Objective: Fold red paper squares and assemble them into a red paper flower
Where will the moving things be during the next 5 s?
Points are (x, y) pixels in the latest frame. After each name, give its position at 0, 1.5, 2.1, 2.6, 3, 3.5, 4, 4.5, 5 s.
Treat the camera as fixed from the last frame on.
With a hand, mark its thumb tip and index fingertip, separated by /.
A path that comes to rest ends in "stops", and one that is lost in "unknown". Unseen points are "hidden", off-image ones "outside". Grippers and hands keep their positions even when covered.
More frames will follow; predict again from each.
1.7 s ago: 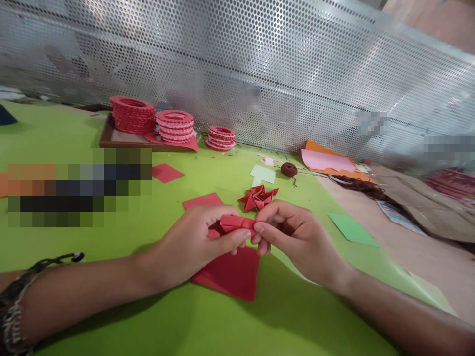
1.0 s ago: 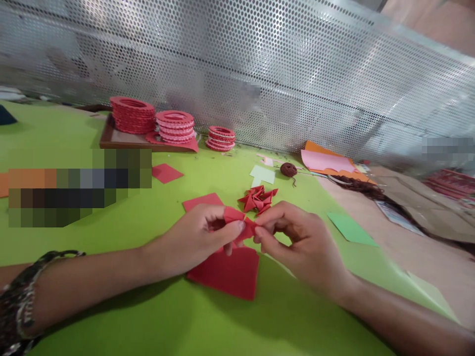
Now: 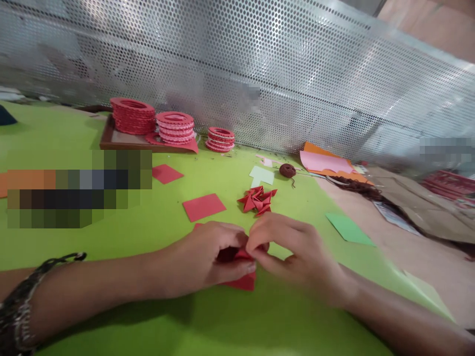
folded red paper piece: (243, 253) (246, 236) (250, 246) (247, 234) (246, 231) (248, 226) (247, 229) (253, 229) (254, 232)
right hand: (249, 251)/(246, 251) (257, 250)/(253, 253) (277, 263)/(256, 256) (259, 243)/(257, 249) (259, 230)/(253, 229) (258, 233)/(258, 229) (247, 249)/(245, 248) (249, 234)/(252, 234) (248, 236)/(257, 240)

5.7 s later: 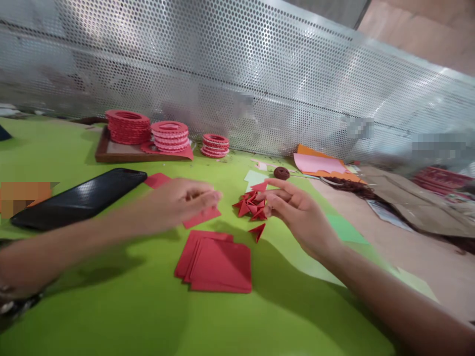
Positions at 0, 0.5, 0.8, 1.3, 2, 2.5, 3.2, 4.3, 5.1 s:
small red paper sheet: (157, 180) (173, 186) (197, 187) (230, 226) (238, 230) (241, 244) (244, 240) (239, 220) (241, 239)
left hand: (218, 198)/(209, 213) (179, 187)/(183, 168) (202, 180)/(205, 166) (223, 208)/(229, 216) (242, 238)/(246, 231) (241, 236)/(237, 253) (241, 236)/(228, 266) (237, 217)/(237, 235) (238, 229)/(250, 249)
right hand: (264, 197)/(262, 188) (229, 288)/(213, 266) (237, 256)/(231, 220) (247, 242)/(232, 236) (246, 234)/(250, 234) (248, 229)/(252, 218) (250, 220)/(262, 245) (256, 230)/(241, 226) (250, 236)/(257, 249)

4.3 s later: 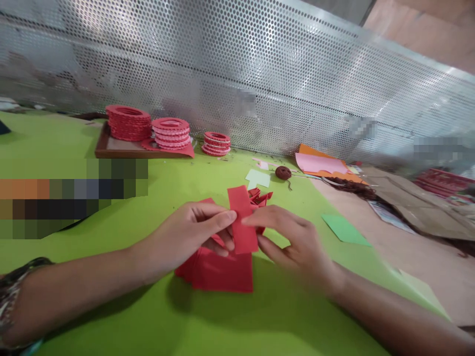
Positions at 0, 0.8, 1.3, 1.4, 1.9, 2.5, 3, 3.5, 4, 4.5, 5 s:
small red paper sheet: (242, 220) (245, 240) (247, 241) (247, 242) (245, 247) (244, 229) (244, 235) (244, 247) (252, 239) (250, 234) (249, 241)
left hand: (239, 216)/(239, 235) (241, 229)/(252, 249) (247, 246)/(253, 257) (247, 243)/(251, 252) (240, 234)/(245, 255) (240, 222)/(250, 228) (238, 228)/(237, 247) (245, 232)/(247, 263) (254, 244)/(270, 248) (251, 238)/(269, 248) (253, 248)/(268, 262)
right hand: (258, 230)/(244, 226) (253, 236)/(260, 249) (250, 242)/(261, 256) (249, 244)/(259, 258) (250, 244)/(257, 254) (250, 225)/(254, 228) (254, 221)/(256, 236) (249, 234)/(250, 246) (237, 260)/(234, 225) (251, 251)/(248, 225) (236, 269)/(244, 234)

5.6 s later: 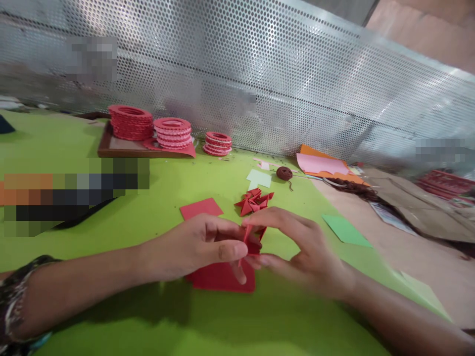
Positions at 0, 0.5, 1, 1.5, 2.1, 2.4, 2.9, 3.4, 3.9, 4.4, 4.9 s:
small red paper sheet: (251, 238) (246, 229) (240, 233) (239, 232) (243, 214) (244, 236) (245, 237) (243, 241) (244, 249) (244, 250) (241, 229)
left hand: (251, 258)/(262, 269) (248, 243)/(253, 232) (246, 237)/(244, 242) (246, 242)/(241, 248) (245, 231)/(243, 233) (239, 246)/(242, 253) (241, 225)/(236, 250) (243, 229)/(237, 250) (245, 233)/(233, 255) (244, 235)/(233, 261) (241, 215)/(245, 244)
right hand: (248, 262)/(243, 229) (264, 238)/(255, 245) (249, 237)/(251, 241) (245, 236)/(253, 232) (252, 227)/(259, 237) (245, 237)/(246, 233) (264, 249)/(254, 254) (250, 270)/(251, 244) (241, 241)/(254, 247) (245, 242)/(255, 252) (255, 231)/(254, 238)

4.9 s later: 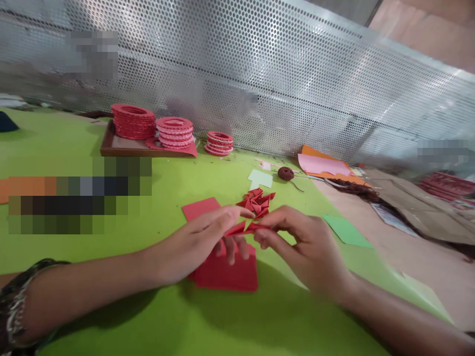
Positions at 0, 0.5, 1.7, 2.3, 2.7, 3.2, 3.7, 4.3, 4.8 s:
small red paper sheet: (243, 228) (240, 225) (236, 226) (244, 247) (244, 225) (245, 240) (242, 237) (242, 238) (246, 239)
left hand: (243, 215)/(247, 243) (244, 228)/(244, 252) (244, 223)/(236, 253) (250, 255)/(233, 277) (243, 224)/(244, 246) (246, 234)/(234, 256) (247, 233)/(237, 257) (248, 235)/(236, 258) (250, 236)/(236, 271)
right hand: (257, 231)/(257, 238) (259, 218)/(255, 236) (262, 254)/(251, 254) (248, 269)/(244, 240) (254, 236)/(262, 233) (256, 261)/(254, 256) (255, 266)/(250, 265) (257, 247)/(254, 251) (266, 254)/(255, 261)

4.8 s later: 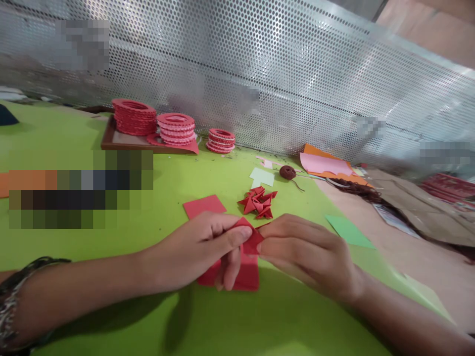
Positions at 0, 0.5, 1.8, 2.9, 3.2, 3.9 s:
small red paper sheet: (204, 206) (204, 206) (204, 206) (209, 206) (205, 205) (244, 242)
left hand: (253, 234)/(239, 269) (251, 245)/(247, 269) (255, 244)/(261, 276) (210, 217)/(212, 202) (205, 211)/(207, 193) (187, 230)/(206, 200)
right hand: (269, 253)/(259, 260) (262, 233)/(263, 235) (255, 241)/(256, 241) (235, 290)/(233, 243) (234, 277)/(229, 239) (252, 239)/(243, 245)

